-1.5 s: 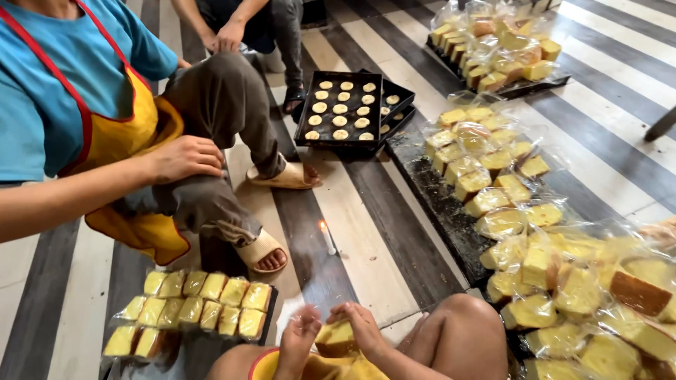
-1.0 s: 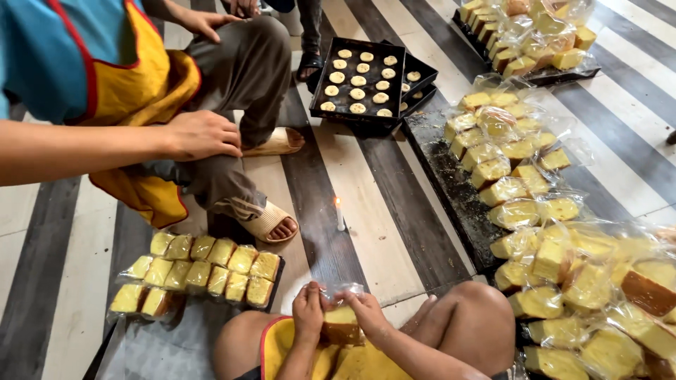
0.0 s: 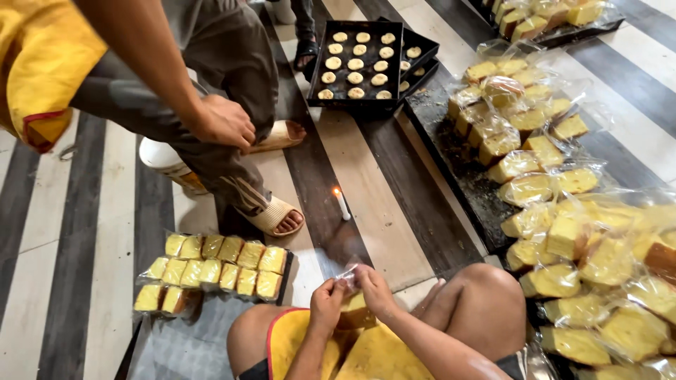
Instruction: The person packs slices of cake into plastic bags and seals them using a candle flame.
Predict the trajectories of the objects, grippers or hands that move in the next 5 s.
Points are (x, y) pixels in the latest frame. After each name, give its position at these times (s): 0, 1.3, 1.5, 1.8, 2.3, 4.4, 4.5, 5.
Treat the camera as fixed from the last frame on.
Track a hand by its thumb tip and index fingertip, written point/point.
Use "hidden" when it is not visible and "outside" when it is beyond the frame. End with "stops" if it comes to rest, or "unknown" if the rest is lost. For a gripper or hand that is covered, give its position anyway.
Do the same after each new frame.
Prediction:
bagged yellow cake slice: (356, 309) (344, 253) (347, 243) (349, 240) (342, 279) hidden hidden (218, 336)
bagged yellow cake slice: (526, 189) (526, 189) (526, 189) (526, 189) (526, 189) (526, 189) (523, 200) (514, 223)
left hand: (344, 280)/(350, 287) (328, 243)/(331, 247) (327, 237)/(329, 243) (325, 234)/(326, 242) (349, 293)/(318, 266) unknown
right hand: (360, 268)/(349, 266) (338, 239)/(339, 249) (337, 235)/(337, 244) (336, 232)/(337, 244) (336, 267)/(337, 281) (514, 206)/(530, 180) (535, 209)/(536, 197) (528, 222)/(525, 216)

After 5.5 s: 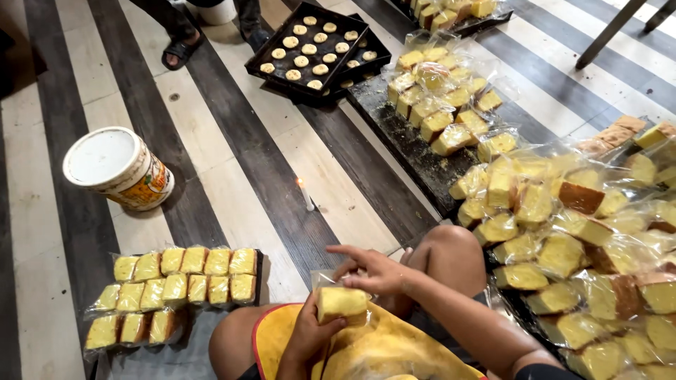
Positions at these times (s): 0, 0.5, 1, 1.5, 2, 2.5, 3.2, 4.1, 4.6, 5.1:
bagged yellow cake slice: (342, 304) (354, 332) (332, 309) (324, 302) (322, 310) (309, 310) (312, 327) (313, 334) (310, 278) (300, 255)
left hand: (347, 321)/(338, 289) (348, 346)/(353, 309) (309, 313)/(339, 304) (302, 299)/(306, 293) (280, 285)/(293, 288) (311, 286)/(306, 286) (276, 295)/(277, 298) (284, 301)/(291, 303) (291, 254)/(286, 254) (286, 231)/(289, 236)
right hand: (347, 275)/(331, 249) (388, 284)/(391, 277) (330, 276)/(329, 274) (325, 278)/(326, 256) (326, 263)/(317, 273) (315, 290)/(306, 294) (319, 277)/(303, 287) (302, 305)/(310, 312) (303, 257)/(303, 266) (293, 229)/(295, 241)

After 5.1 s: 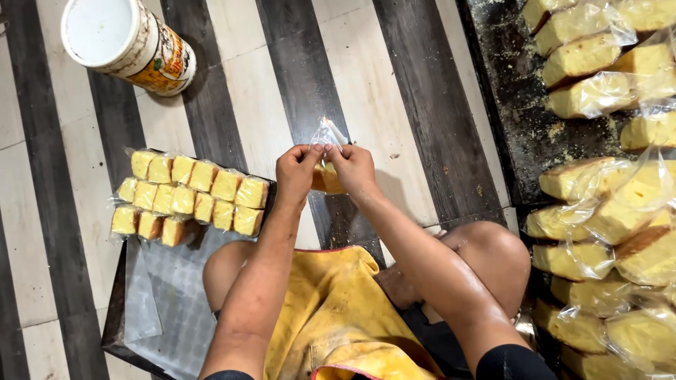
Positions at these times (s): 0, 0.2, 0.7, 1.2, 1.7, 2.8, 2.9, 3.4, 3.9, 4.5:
bagged yellow cake slice: (327, 177) (324, 178) (313, 209) (240, 221) (172, 214) (170, 263) stops
bagged yellow cake slice: (589, 96) (589, 96) (589, 96) (589, 96) (589, 96) (621, 114) (600, 133) (369, 278) (306, 238) (343, 249)
left hand: (318, 146)/(321, 151) (316, 146)/(318, 152) (324, 216)/(294, 187) (251, 215)/(231, 195) (198, 213)/(170, 194) (220, 246)/(188, 246) (224, 257)/(191, 256) (343, 306)/(320, 243) (301, 275)/(254, 257) (315, 249)/(322, 239)
right hand: (327, 146)/(326, 159) (324, 146)/(324, 159) (324, 188)/(324, 204) (322, 197)/(308, 207) (320, 193)/(314, 194) (653, 125)/(650, 126) (659, 131)/(653, 130) (366, 279)/(362, 275) (305, 268)/(306, 244) (359, 242)/(351, 243)

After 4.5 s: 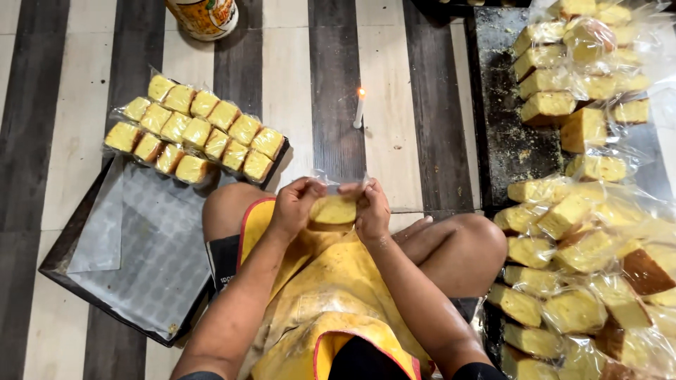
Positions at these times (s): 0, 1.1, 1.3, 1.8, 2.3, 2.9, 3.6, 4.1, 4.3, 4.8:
bagged yellow cake slice: (334, 211) (341, 204) (339, 194) (342, 195) (339, 171) (337, 163) (315, 172) (196, 181) (194, 179) (202, 175)
left hand: (324, 190)/(328, 186) (336, 176)/(341, 178) (329, 160)/(332, 164) (332, 151)/(335, 151) (335, 140)/(334, 147) (334, 132)/(323, 134) (319, 171)/(299, 156) (199, 186)/(182, 164) (211, 187)/(195, 157) (224, 180)/(176, 151)
right hand: (366, 187)/(359, 187) (346, 174)/(350, 159) (343, 172)/(344, 177) (345, 170)/(347, 172) (346, 143)/(342, 150) (345, 136)/(342, 144) (341, 174)/(326, 179) (337, 177)/(328, 180) (332, 178)/(324, 181) (358, 172)/(349, 173)

